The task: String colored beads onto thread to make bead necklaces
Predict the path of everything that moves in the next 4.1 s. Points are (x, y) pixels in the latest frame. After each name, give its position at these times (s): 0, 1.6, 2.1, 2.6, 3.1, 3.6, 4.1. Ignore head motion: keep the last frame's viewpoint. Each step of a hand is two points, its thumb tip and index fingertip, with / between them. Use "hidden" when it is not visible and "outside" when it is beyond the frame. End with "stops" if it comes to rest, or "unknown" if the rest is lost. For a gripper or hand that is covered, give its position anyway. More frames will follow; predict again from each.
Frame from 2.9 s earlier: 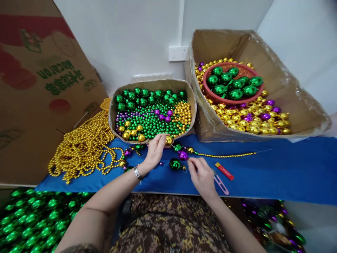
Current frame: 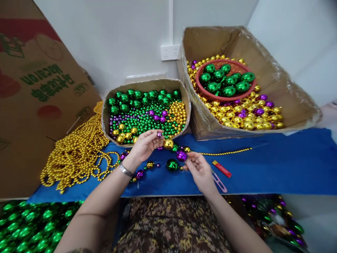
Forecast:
green, purple and gold bead necklace: (150, 162) (156, 164) (148, 166) (145, 161) (158, 156) stops
long beading needle: (174, 148) (198, 137) (257, 142) (271, 131) (233, 138) (196, 142) (188, 142)
medium gold bead: (168, 144) (195, 164) (181, 163) (172, 162) (165, 165) stops
left hand: (158, 132)/(162, 131) (197, 164)/(200, 152) (194, 172)/(191, 169) (176, 165)/(171, 158) (168, 139)/(167, 140) (169, 103)/(166, 95) (175, 106)/(173, 101)
right hand: (187, 159)/(187, 155) (200, 154)/(193, 152) (248, 143)/(239, 145) (254, 144)/(246, 145) (226, 147)/(219, 146) (197, 152)/(191, 149) (191, 154)/(185, 152)

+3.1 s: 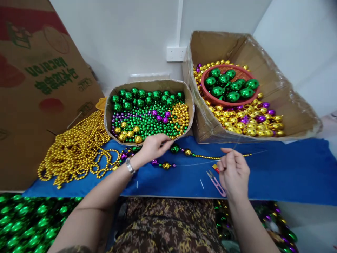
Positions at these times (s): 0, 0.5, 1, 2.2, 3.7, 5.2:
long beading needle: (237, 143) (199, 144) (191, 144) (184, 151) (184, 142) (184, 146)
large green bead: hidden hidden (175, 105) (178, 137) (189, 152) (186, 168)
left hand: (171, 140)/(169, 140) (173, 104)/(171, 96) (179, 107)/(177, 102) (182, 142)/(175, 125) (177, 127)/(178, 127) (163, 130)/(163, 128)
right hand: (230, 151)/(222, 150) (200, 154)/(193, 151) (194, 156)/(188, 154) (192, 161)/(185, 160) (195, 163)/(190, 164) (190, 160)/(184, 160)

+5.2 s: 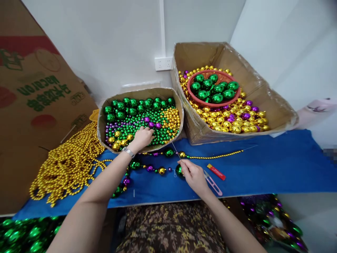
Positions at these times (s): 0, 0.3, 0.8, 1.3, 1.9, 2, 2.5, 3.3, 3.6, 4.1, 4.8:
green, purple and gold bead necklace: (151, 163) (151, 163) (151, 163) (151, 163) (151, 163) (151, 163) (151, 163) (144, 164) (143, 164) (144, 163) (149, 163)
long beading needle: (176, 150) (172, 153) (168, 152) (173, 158) (173, 149) (174, 149) (168, 150) (188, 160) (191, 160) (196, 160) (254, 164)
medium purple bead: hidden (156, 132) (159, 138) (167, 148) (179, 157) (179, 158) (176, 159) (189, 160) (182, 162) (189, 168) (177, 161)
left hand: (155, 136)/(156, 134) (156, 131)/(157, 127) (159, 137)/(160, 133) (169, 148)/(166, 132) (163, 142)/(167, 140) (164, 139)/(167, 137) (160, 137)/(162, 135) (186, 156)/(185, 154) (182, 155)/(183, 156) (193, 160)/(193, 163) (183, 150)/(182, 154)
right hand: (182, 163)/(177, 163) (181, 165)/(175, 163) (180, 165)/(175, 163) (181, 165)/(175, 164) (184, 164)/(180, 166) (184, 165)/(180, 166) (182, 166)/(178, 168) (192, 165)/(188, 167) (184, 166)/(181, 168) (196, 154)/(193, 154) (249, 147)/(245, 145)

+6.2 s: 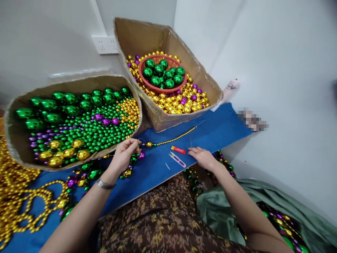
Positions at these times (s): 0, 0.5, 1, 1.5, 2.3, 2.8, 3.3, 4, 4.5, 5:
green, purple and gold bead necklace: (106, 169) (111, 168) (113, 170) (112, 172) (106, 180) (94, 185) (125, 176) (114, 175) (124, 173) (119, 174)
long beading needle: (191, 143) (189, 156) stops
large green bead: hidden hidden hidden hidden (120, 168) (107, 164) (133, 179) (123, 179) (122, 178) (121, 177)
left hand: (139, 141)/(140, 143) (135, 139)/(136, 142) (137, 139)/(136, 143) (139, 145)/(138, 150) (137, 137)/(135, 143) (124, 129)/(122, 139) (150, 158)/(147, 162) (131, 149)/(135, 148) (127, 155)/(139, 147) (130, 152)/(134, 140)
right hand: (198, 155)/(189, 154) (197, 124)/(196, 126) (148, 143)/(137, 142) (136, 139)/(140, 138) (125, 95)/(130, 108) unknown

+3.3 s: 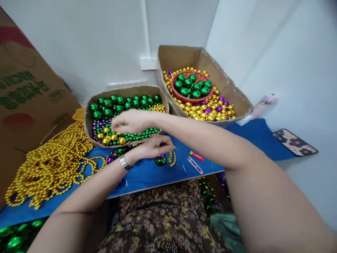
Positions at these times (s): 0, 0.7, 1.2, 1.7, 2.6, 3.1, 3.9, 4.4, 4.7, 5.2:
green, purple and gold bead necklace: (155, 156) (149, 154) (155, 154) (151, 154) (149, 153) (151, 154) (142, 143) (142, 146) (142, 148) (142, 153)
large green bead: (160, 160) (152, 159) (152, 158) (151, 157) hidden hidden (147, 129) (146, 130) (145, 131) (142, 133)
medium purple bead: hidden hidden hidden hidden hidden hidden (151, 112) (146, 113) (143, 113) (137, 115)
left hand: (175, 147)/(171, 151) (161, 138)/(163, 139) (158, 141)/(168, 137) (160, 140)/(164, 132) (145, 140)/(145, 147) (147, 134)/(148, 140) (141, 72)/(140, 87) unknown
right hand: (119, 130)/(122, 134) (166, 146)/(166, 150) (160, 143)/(156, 149) (164, 144)/(162, 145) (166, 140)/(168, 145) (179, 133)/(178, 137) (161, 104)/(168, 106) unknown

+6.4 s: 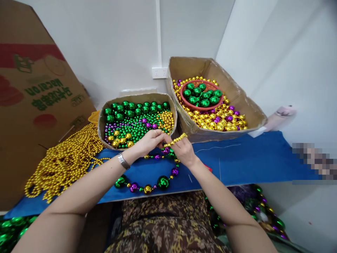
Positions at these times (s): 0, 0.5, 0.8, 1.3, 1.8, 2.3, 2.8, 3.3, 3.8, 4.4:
green, purple and gold bead necklace: (158, 163) (156, 167) (156, 171) stops
left hand: (170, 135)/(165, 141) (164, 132)/(160, 139) (158, 134)/(156, 141) (160, 146)/(159, 153) (161, 145)/(160, 152) (162, 144)/(162, 151) (157, 144)/(158, 151) (156, 144)/(157, 145) (155, 145)/(156, 142) (151, 146)/(155, 150)
right hand: (170, 142)/(163, 139) (165, 154)/(157, 148) (157, 194)/(151, 195) (166, 148)/(165, 151) (165, 154)/(164, 145) (172, 153)/(168, 154) (173, 139)/(172, 141) (166, 142)/(166, 144) (160, 144)/(162, 147) (160, 144)/(160, 148)

